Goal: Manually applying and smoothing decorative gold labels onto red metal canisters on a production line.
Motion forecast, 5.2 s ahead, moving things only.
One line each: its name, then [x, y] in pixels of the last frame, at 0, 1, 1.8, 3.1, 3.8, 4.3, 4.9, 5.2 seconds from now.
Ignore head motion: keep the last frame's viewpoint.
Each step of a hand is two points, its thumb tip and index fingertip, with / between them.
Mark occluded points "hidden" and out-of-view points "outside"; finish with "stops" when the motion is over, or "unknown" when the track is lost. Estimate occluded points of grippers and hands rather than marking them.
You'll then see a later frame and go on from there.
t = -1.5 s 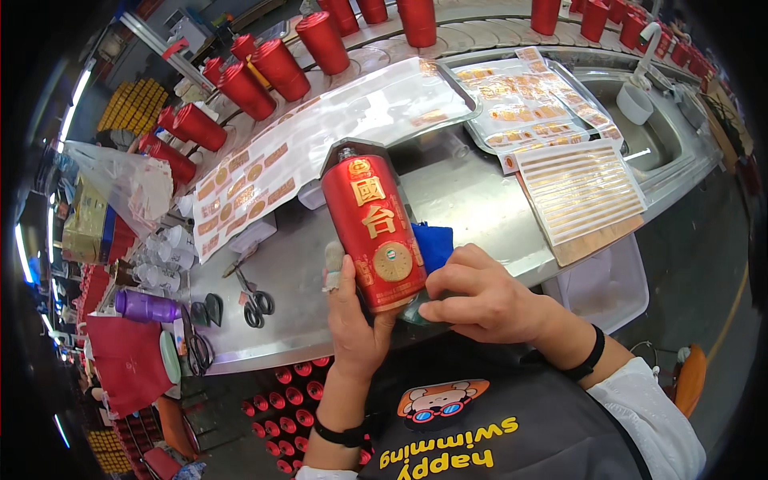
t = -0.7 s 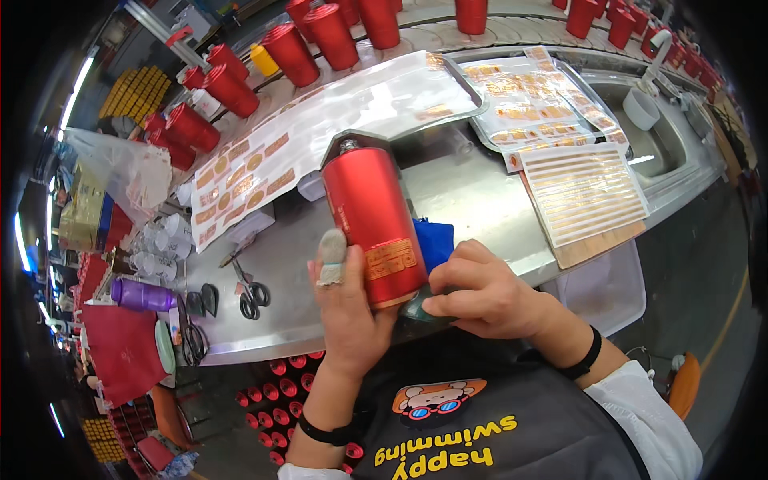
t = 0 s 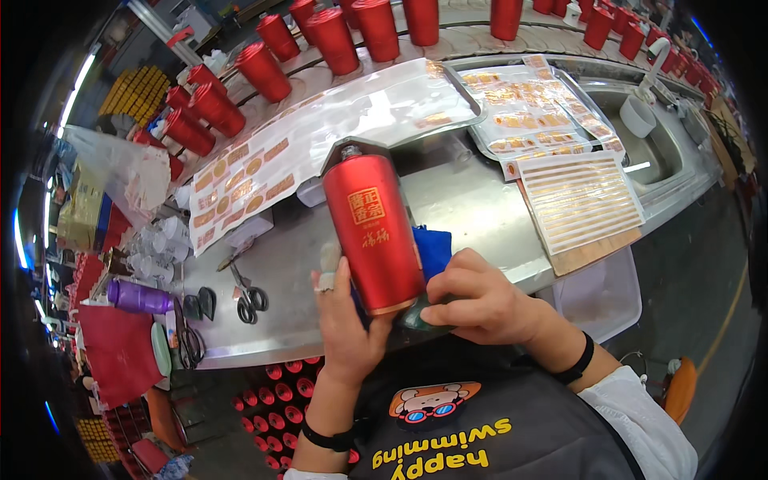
dark green plastic scraper: [416, 317] [372, 204] [419, 227] [398, 200] [442, 254] [438, 252] [387, 271] [397, 324]
left hand: [396, 301]/[344, 259] [406, 301]/[345, 256] [401, 301]/[340, 258] [410, 303]/[339, 253] [410, 310]/[346, 268] [395, 327]/[384, 303] [400, 304]/[349, 258] [404, 298]/[347, 249]
right hand: [444, 321]/[431, 320] [374, 201]/[370, 178] [408, 229]/[405, 200] [388, 188]/[390, 170] [436, 273]/[431, 257] [431, 249]/[436, 239] [416, 286]/[398, 276] [425, 315]/[404, 308]

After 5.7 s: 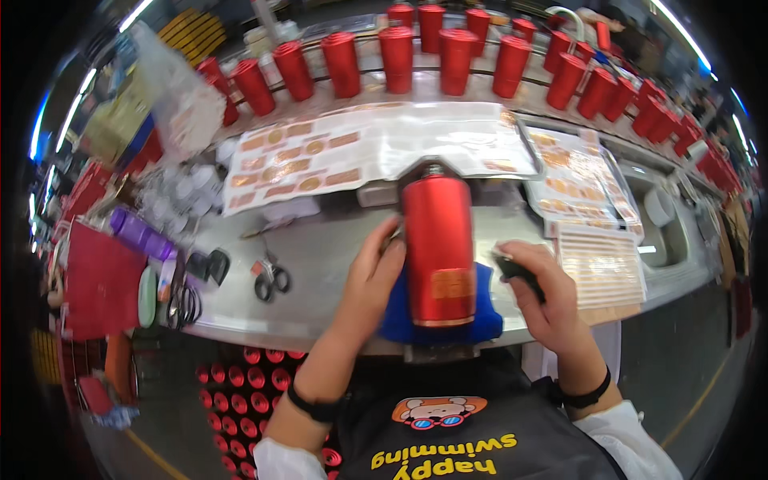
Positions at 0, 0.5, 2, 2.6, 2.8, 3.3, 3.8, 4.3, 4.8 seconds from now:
red metal canister with gold labels: [438, 250] [453, 262] hidden hidden hidden hidden hidden hidden hidden
red metal canister: hidden hidden hidden [452, 54] [461, 55] [481, 56] [435, 267] [433, 252] [413, 262]
dark green plastic scraper: [518, 274] [519, 311] hidden hidden hidden hidden [506, 247] [498, 217] hidden
left hand: [402, 245]/[402, 220] [398, 171]/[422, 177] [243, 351]/[236, 349] [261, 358]/[254, 352] [247, 387]/[247, 385] [233, 336]/[219, 303] [435, 248]/[453, 235] [443, 309]/[409, 231] [423, 326]/[387, 273]
right hand: [504, 295]/[499, 265] [487, 323]/[512, 274] [306, 366]/[278, 340] [446, 38]/[439, 16] [435, 25]/[433, 17] [485, 3]/[495, 5] [475, 186]/[460, 190] [488, 222]/[480, 193] [579, 167]/[571, 157]

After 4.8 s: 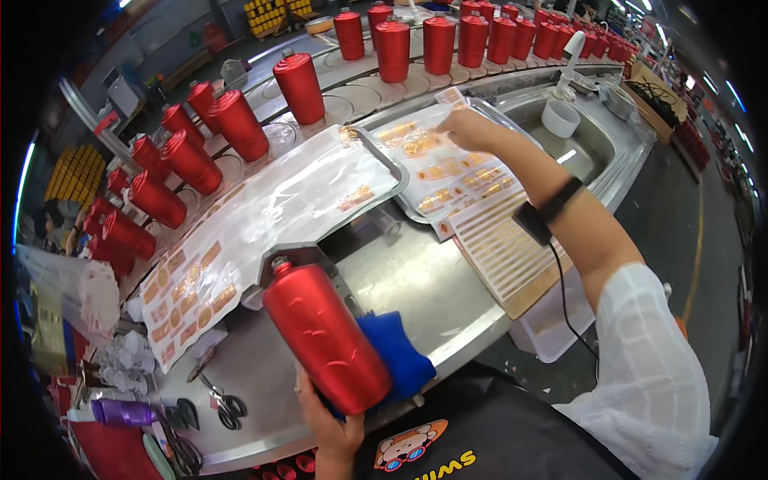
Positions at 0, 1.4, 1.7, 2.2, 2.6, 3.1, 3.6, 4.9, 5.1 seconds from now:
red metal canister: [325, 337] hidden [327, 359] [328, 357] [325, 353] [325, 350] stops
gold label with two Chinese characters: hidden hidden hidden [415, 157] [415, 157] [412, 155] [395, 147] [306, 334] [315, 345]
right hand: [446, 138]/[434, 133] [439, 135]/[430, 131] [429, 141]/[423, 135] [422, 148]/[420, 141] [424, 147]/[415, 140] [409, 161]/[406, 151] [399, 149]/[397, 146] [330, 295]/[335, 293] [321, 305]/[332, 293]

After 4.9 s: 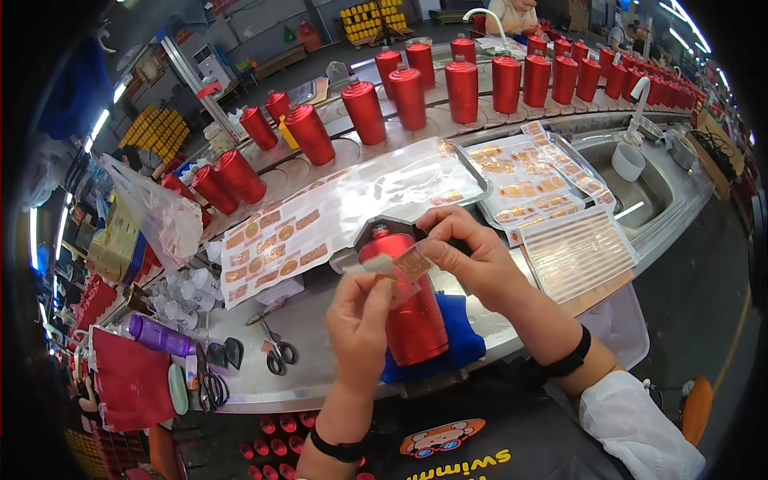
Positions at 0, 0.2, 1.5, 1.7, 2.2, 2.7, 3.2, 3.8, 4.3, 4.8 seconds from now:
gold label with two Chinese characters: [407, 269] [410, 281] [391, 282] stops
left hand: [382, 284]/[388, 281] [382, 314]/[386, 310] [395, 299]/[361, 268] [396, 298]/[362, 268] [394, 300]/[360, 269] [392, 300]/[360, 270] [387, 298]/[360, 267] [389, 298]/[360, 266] [389, 299]/[359, 265] [380, 283]/[360, 260]
right hand: [427, 251]/[430, 252] [423, 251]/[431, 247] [381, 262]/[394, 247] [381, 259]/[392, 245] [412, 288]/[415, 237] [415, 287]/[417, 240] [416, 288]/[417, 242] [419, 288]/[418, 242] [420, 281]/[418, 242] [416, 297]/[419, 241]

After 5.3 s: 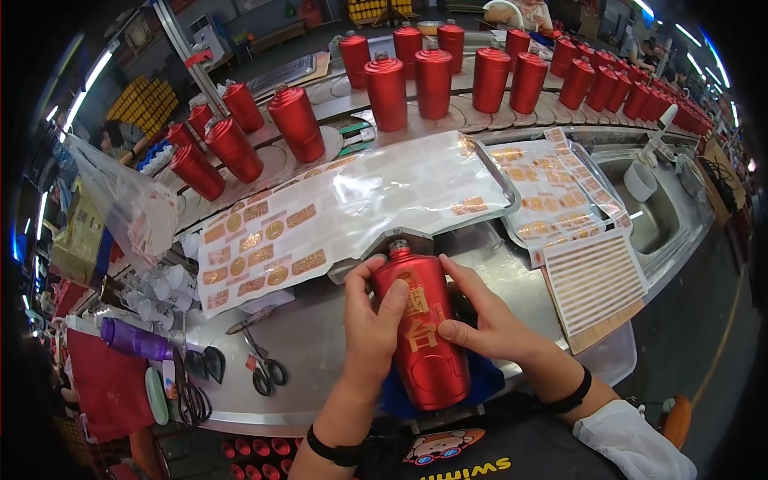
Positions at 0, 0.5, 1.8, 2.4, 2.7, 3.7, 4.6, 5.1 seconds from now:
dark green plastic scraper: [461, 305] hidden hidden hidden hidden [431, 263] [473, 255] [414, 306]
left hand: [397, 283]/[384, 261] [401, 279]/[387, 260] [410, 307]/[376, 269] [404, 298]/[380, 268] [396, 297]/[379, 267] [418, 338]/[413, 302] [436, 325]/[436, 279] [433, 395]/[378, 353]

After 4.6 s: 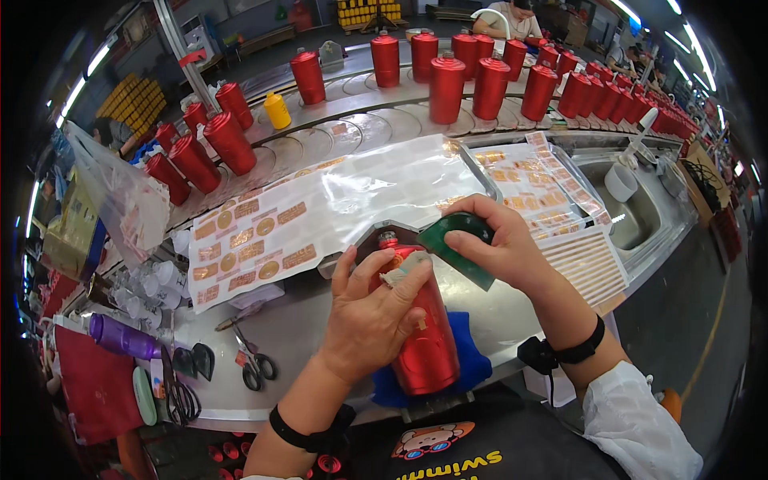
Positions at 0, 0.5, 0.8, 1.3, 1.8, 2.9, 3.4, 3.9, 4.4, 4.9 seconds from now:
dark green plastic scraper: [460, 245] [405, 288] [423, 313] [414, 276] [466, 326] [485, 230] [492, 234] [493, 231] [458, 183] [467, 171]
gold label strip with round medallion: [228, 262] [228, 262] [228, 262] [228, 262] [228, 262] [228, 262] [224, 262] [221, 258] [409, 120] [384, 134]
left hand: [425, 310]/[425, 266] [423, 383]/[369, 341] [431, 376]/[378, 326] [434, 378]/[373, 329] [439, 395]/[380, 327] [193, 277]/[189, 282] [194, 268]/[188, 274] [180, 243]/[178, 253] [344, 64]/[359, 70] [309, 128]/[312, 134]
right hand: [449, 239]/[447, 220] [424, 324]/[416, 317] [448, 329]/[440, 320] [416, 261]/[418, 243] [465, 346]/[456, 328] [500, 232]/[478, 222] [505, 235]/[483, 223] [505, 235]/[485, 221] [445, 187]/[431, 149] [431, 141]/[431, 152]

